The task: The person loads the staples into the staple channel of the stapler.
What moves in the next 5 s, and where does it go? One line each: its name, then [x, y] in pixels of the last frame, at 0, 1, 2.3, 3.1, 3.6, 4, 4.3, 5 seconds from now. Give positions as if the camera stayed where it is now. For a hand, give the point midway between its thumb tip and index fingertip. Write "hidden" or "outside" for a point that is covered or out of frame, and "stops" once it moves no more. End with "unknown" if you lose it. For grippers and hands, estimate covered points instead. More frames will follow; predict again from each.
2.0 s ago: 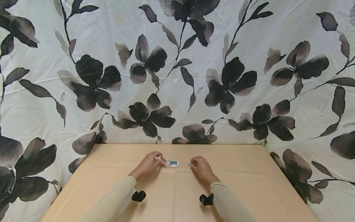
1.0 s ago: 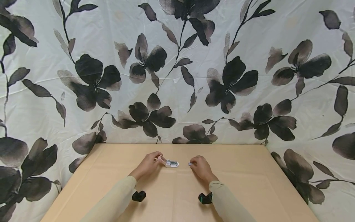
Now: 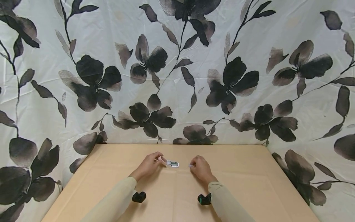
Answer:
strip of silver staples: [191, 165] [189, 166] [186, 166] [184, 165] [181, 164] [180, 164] stops
right hand: [190, 168] [188, 168] [185, 168] [182, 167] [180, 167] stops

